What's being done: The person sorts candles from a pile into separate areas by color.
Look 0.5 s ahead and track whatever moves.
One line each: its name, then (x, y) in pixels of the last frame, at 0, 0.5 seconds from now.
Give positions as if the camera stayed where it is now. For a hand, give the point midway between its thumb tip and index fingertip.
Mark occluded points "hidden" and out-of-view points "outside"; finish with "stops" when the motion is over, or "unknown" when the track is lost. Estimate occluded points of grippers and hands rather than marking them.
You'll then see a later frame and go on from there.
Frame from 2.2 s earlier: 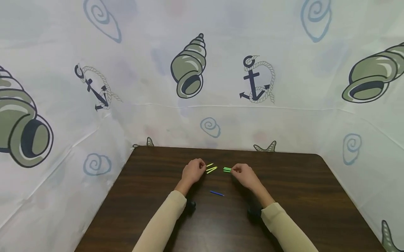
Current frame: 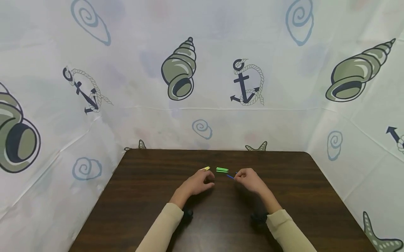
blue candle: (232, 177) (245, 175)
left hand: (208, 180) (207, 190)
right hand: (230, 178) (242, 176)

